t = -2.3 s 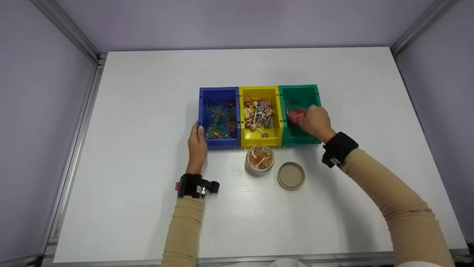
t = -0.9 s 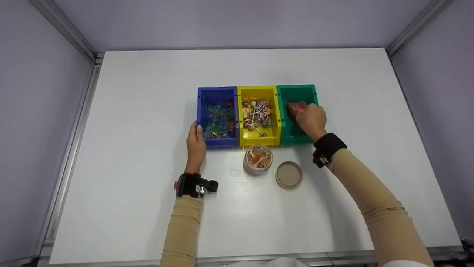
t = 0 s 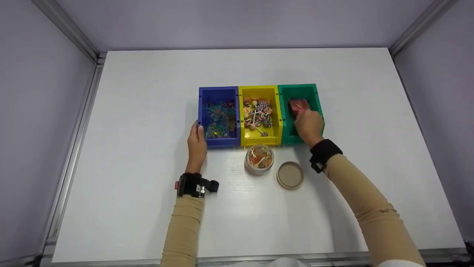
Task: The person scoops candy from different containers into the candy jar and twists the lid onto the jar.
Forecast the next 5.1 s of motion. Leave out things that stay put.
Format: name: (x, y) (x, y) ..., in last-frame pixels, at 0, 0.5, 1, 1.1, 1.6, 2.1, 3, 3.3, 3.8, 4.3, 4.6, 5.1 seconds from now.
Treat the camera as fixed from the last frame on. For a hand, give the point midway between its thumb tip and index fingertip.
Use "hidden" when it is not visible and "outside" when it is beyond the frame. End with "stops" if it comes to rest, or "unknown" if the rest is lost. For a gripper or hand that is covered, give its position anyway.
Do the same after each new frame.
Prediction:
red plastic scoop: (300, 108) (299, 108) (298, 105) (298, 104) (299, 105) (303, 109) (302, 127) (299, 133) (293, 140) (287, 150) (284, 154) (278, 158)
purple lollipop: hidden hidden (292, 97) (291, 96) (293, 97) (294, 102) (290, 119) (286, 126) (279, 135) (274, 146) (270, 152) (267, 157)
left hand: (201, 123) (201, 123) (201, 123) (201, 123) (201, 123) (201, 123) (201, 122) (202, 122) (230, 135) (257, 151) (261, 154) (261, 156)
right hand: (301, 116) (301, 115) (300, 114) (300, 113) (302, 115) (307, 119) (310, 136) (307, 140) (301, 148) (296, 155) (295, 160) (289, 164)

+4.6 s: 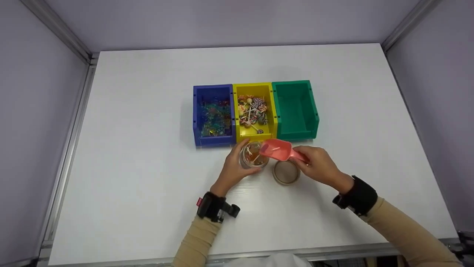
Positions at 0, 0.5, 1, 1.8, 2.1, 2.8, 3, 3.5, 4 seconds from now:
red plastic scoop: (279, 151) (274, 154) (272, 155) (281, 153) (287, 151) (300, 143) (303, 135) (302, 122) (293, 107)
left hand: (256, 152) (257, 153) (256, 154) (256, 154) (256, 153) (256, 153) (255, 153) (239, 145) (253, 151)
right hand: (290, 156) (285, 161) (282, 160) (292, 158) (298, 155) (312, 150) (313, 141) (309, 126) (302, 111)

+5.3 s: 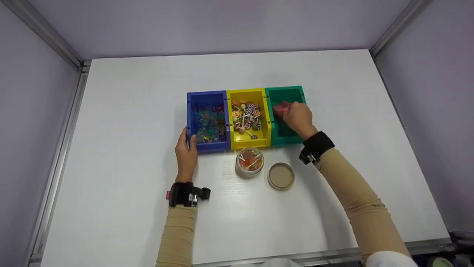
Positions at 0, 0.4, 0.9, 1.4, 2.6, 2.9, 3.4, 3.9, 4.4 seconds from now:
red plastic scoop: (281, 110) (280, 108) (281, 110) (283, 110) (295, 118) (295, 120) (290, 125) (283, 136) (278, 152)
yellow-green lollipop: hidden hidden hidden hidden (284, 110) (284, 112) (278, 116) (269, 128) (263, 148)
right hand: (287, 113) (284, 113) (283, 117) (286, 118) (300, 128) (300, 130) (296, 135) (291, 145) (289, 158)

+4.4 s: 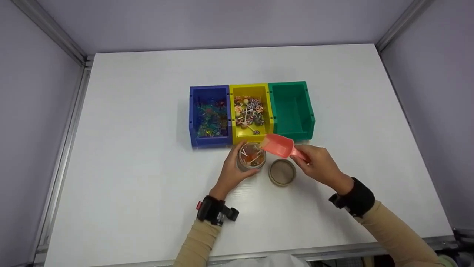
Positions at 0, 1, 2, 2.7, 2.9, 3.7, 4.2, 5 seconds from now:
red plastic scoop: (281, 147) (272, 154) (282, 146) (297, 127) (298, 126) (294, 124) stops
yellow-green lollipop: (265, 143) (257, 153) stops
right hand: (292, 154) (284, 159) (294, 150) (306, 133) (306, 131) (301, 130) (301, 134) (304, 146)

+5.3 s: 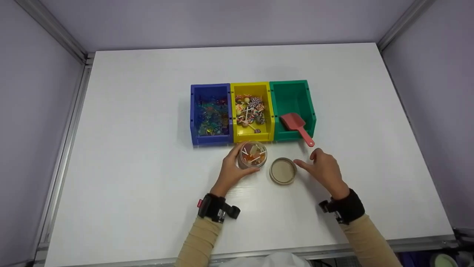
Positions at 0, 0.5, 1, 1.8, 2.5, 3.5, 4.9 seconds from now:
round beige jar lid: (283, 171) (283, 171) (281, 170) (280, 169) (280, 165) (280, 158) (263, 142)
right hand: (303, 161) (289, 170) (277, 170) (278, 171) (276, 164) (277, 152) (267, 138)

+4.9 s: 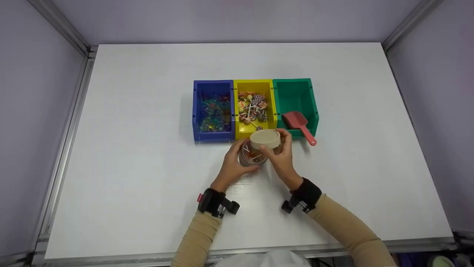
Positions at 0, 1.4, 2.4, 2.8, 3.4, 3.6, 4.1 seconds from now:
round beige jar lid: (265, 139) (256, 150) stops
right hand: (269, 136) (255, 150) (255, 150) (255, 150) (254, 152) stops

